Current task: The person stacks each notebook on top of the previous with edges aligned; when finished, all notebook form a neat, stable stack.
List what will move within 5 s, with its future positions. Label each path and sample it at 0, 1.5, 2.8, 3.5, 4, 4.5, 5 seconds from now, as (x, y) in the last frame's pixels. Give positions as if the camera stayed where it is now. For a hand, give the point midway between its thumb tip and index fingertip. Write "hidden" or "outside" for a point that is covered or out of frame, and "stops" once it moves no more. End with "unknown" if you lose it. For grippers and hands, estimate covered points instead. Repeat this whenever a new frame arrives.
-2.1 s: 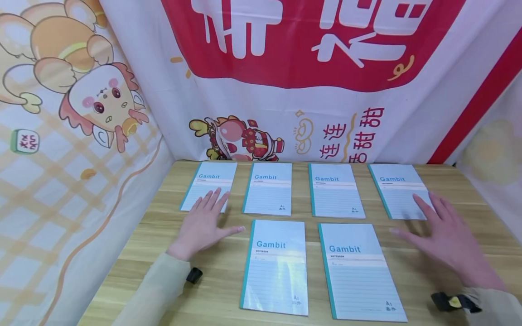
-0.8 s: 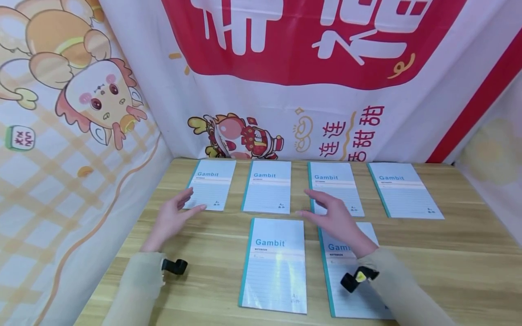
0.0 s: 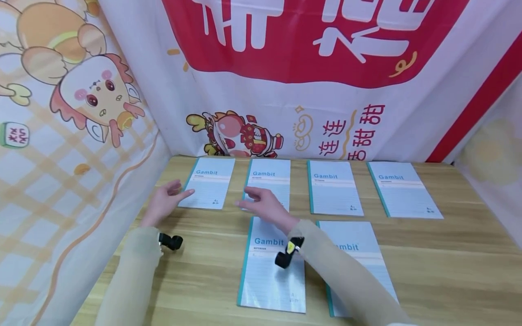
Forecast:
light blue Gambit notebook: (208, 182) (205, 183) (208, 177) (219, 177) (228, 175) (238, 173) (250, 174)
left hand: (183, 185) (179, 190) (179, 185) (189, 186) (200, 186) (211, 186) (222, 185)
right hand: (236, 194) (219, 199) (223, 195) (235, 194) (246, 193) (257, 192) (269, 190)

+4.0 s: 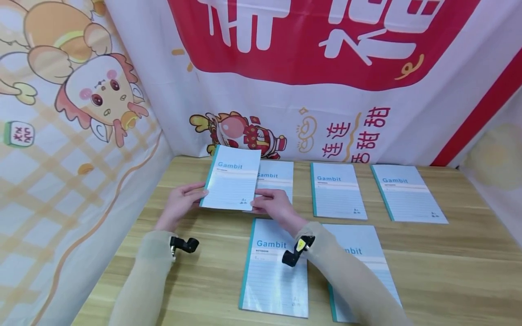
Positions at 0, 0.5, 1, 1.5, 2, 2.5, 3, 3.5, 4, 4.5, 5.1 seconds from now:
light blue Gambit notebook: (231, 177) (241, 175) (253, 175) (262, 177) (270, 176) (274, 178) (272, 181) (270, 184) stops
left hand: (203, 187) (213, 187) (225, 186) (233, 188) (241, 187) (245, 188) (245, 190) (243, 192) stops
right hand: (249, 195) (260, 193) (272, 192) (282, 193) (290, 193) (293, 195) (291, 198) (287, 200) stops

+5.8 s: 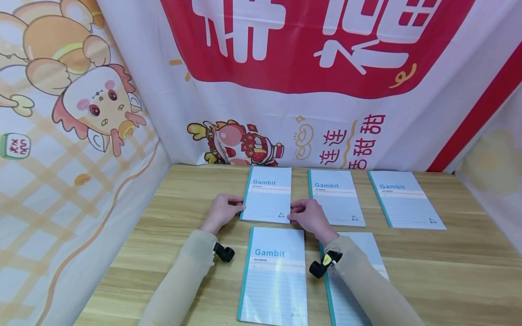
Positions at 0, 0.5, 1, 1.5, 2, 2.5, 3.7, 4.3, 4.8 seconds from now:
left hand: (241, 203) (241, 202) (241, 201) (236, 195) (235, 198) (236, 214) (241, 247) stops
right hand: (285, 210) (285, 209) (284, 207) (289, 197) (295, 198) (301, 214) (303, 252) (301, 256) (302, 256)

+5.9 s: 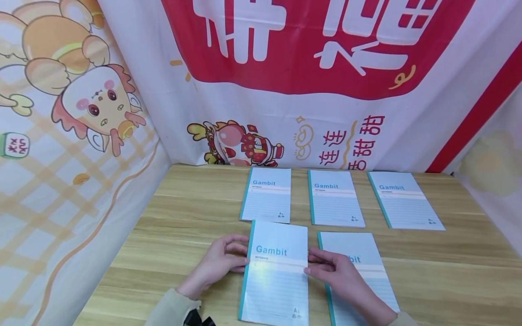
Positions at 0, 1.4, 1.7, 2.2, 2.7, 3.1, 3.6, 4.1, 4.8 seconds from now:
light blue Gambit notebook: (276, 272) (280, 251) (285, 244) (286, 237) (283, 228) (279, 222) (277, 213) (273, 204) (269, 191)
left hand: (245, 249) (248, 231) (252, 240) (253, 236) (251, 228) (248, 222) (246, 212) (243, 203) (241, 190)
right hand: (302, 257) (306, 248) (310, 244) (311, 238) (308, 228) (303, 223) (299, 215) (296, 206) (291, 195)

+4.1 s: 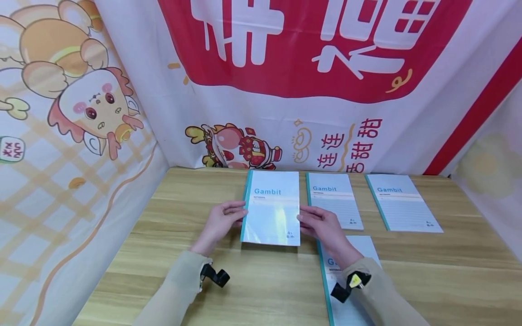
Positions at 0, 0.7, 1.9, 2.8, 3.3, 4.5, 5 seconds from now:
light blue Gambit notebook: (272, 206) (267, 194) stops
left hand: (242, 206) (239, 193) stops
right hand: (294, 209) (290, 198) (284, 196) (283, 197) stops

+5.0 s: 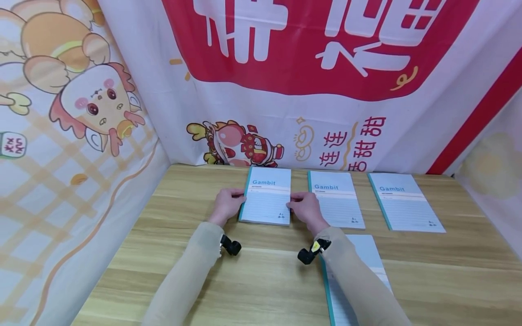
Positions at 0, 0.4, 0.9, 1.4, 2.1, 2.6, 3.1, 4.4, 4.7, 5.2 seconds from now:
left hand: (242, 193) (242, 193) (242, 186) (250, 188) (272, 199) (294, 206) (309, 210) (310, 206) (308, 204) (310, 207)
right hand: (284, 199) (285, 198) (291, 189) (303, 182) (324, 189) (343, 195) (356, 201) (357, 206) stops

